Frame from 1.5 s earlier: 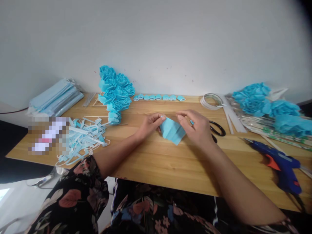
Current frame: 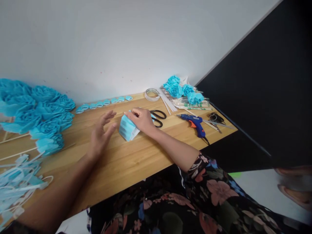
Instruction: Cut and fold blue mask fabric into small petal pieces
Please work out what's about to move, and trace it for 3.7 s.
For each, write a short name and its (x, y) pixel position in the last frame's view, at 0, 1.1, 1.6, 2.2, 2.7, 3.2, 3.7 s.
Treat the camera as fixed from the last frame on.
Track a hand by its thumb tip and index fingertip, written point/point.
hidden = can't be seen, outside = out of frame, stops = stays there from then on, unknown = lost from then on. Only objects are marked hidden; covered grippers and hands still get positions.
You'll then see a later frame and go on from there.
large blue-and-white mask fabric sheet: (128, 129) (119, 123) (115, 117) (120, 123) (121, 123) (120, 122) (119, 120)
left hand: (118, 124)/(114, 112) (105, 116)/(111, 115) (99, 114)/(108, 111) (110, 118)/(115, 120) (112, 113)/(113, 121) (108, 115)/(107, 126) (105, 114)/(106, 124)
right hand: (124, 111)/(138, 119) (127, 109)/(125, 112) (124, 113)/(132, 120) (127, 110)/(137, 118) (124, 112)/(131, 120) (126, 110)/(134, 119) (125, 113)/(134, 120)

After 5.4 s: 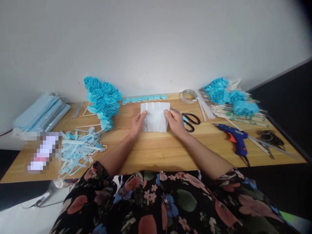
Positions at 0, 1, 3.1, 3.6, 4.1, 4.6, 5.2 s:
large blue-and-white mask fabric sheet: (155, 117) (152, 115) (154, 110) (153, 110) (154, 118) (153, 121) (152, 111)
right hand: (165, 110)/(173, 119) (162, 106)/(170, 114) (164, 106)/(169, 116) (163, 107)/(169, 115) (164, 106)/(170, 114) (164, 106)/(170, 115) (161, 107)/(166, 114)

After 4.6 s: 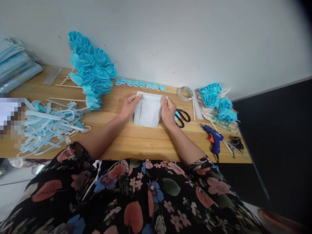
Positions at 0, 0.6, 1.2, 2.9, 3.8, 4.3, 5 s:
large blue-and-white mask fabric sheet: (149, 109) (150, 98) (150, 96) (148, 113) (142, 103) stops
left hand: (143, 94)/(142, 102) (142, 93)/(145, 95) (142, 96)/(142, 93) unknown
right hand: (164, 96)/(167, 107) (160, 96)/(162, 105) (162, 96)/(160, 98) (150, 105)/(148, 104) (154, 103)/(152, 105) (154, 104)/(152, 105) (154, 103)/(151, 97)

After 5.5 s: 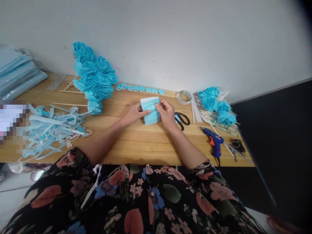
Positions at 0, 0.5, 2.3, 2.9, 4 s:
large blue-and-white mask fabric sheet: (151, 110) (151, 113) (146, 106) (149, 103) (146, 112)
left hand: (152, 111)/(151, 104) (151, 110)/(149, 113) (148, 104)/(145, 109) (138, 97)/(138, 100) unknown
right hand: (155, 104)/(156, 107) (152, 108)/(152, 106) (145, 110)/(145, 103) (159, 100)/(159, 108) (157, 103)/(157, 109)

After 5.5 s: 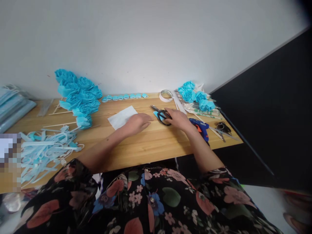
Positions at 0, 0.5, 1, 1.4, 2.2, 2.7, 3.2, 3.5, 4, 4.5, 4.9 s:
black-handled scissors: (161, 114) (165, 111) (167, 112) (169, 115) stops
small stack of cut mask fabric: (158, 116) (161, 115) (157, 119) (151, 121) (149, 121) stops
small mask fabric piece: hidden hidden hidden hidden hidden (147, 119) (151, 115) (145, 115) (141, 113) (143, 119) (143, 118)
left hand: (149, 122)/(153, 121) (153, 117)/(160, 116) (152, 121)/(155, 123) (142, 121)/(150, 121) (126, 118)/(128, 119) (142, 127)/(147, 124) (142, 118)/(146, 115) (144, 115)/(143, 105) (136, 111)/(136, 101) (132, 113)/(136, 107) (134, 120)/(141, 120)
right hand: (166, 120)/(164, 109) (168, 116)/(168, 107) (171, 118)/(169, 109) (159, 116)/(155, 112) (150, 113)/(148, 112) (154, 119)/(151, 118) (158, 113)/(157, 111) (151, 112)/(151, 111) (147, 112)/(142, 104) (149, 116)/(144, 110) (148, 116)/(145, 109)

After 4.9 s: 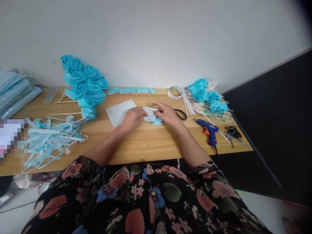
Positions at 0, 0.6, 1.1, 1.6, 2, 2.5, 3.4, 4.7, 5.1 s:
small mask fabric piece: hidden hidden hidden (156, 116) (155, 118) (159, 109) (155, 94) (144, 109) (146, 110)
left hand: (140, 115)/(147, 117) (136, 111)/(142, 113) (143, 119)/(150, 119) (140, 116)/(145, 117) (140, 116)/(146, 117) (143, 109)/(148, 107) (139, 113)/(145, 113) (131, 109)/(138, 108) (139, 116)/(148, 114)
right hand: (155, 112)/(151, 105) (153, 114)/(150, 108) (160, 109)/(157, 103) (160, 113)/(154, 107) (153, 115)/(153, 114) (161, 105)/(162, 105) (160, 93)/(159, 86) (148, 108)/(145, 103) (151, 107)/(148, 102)

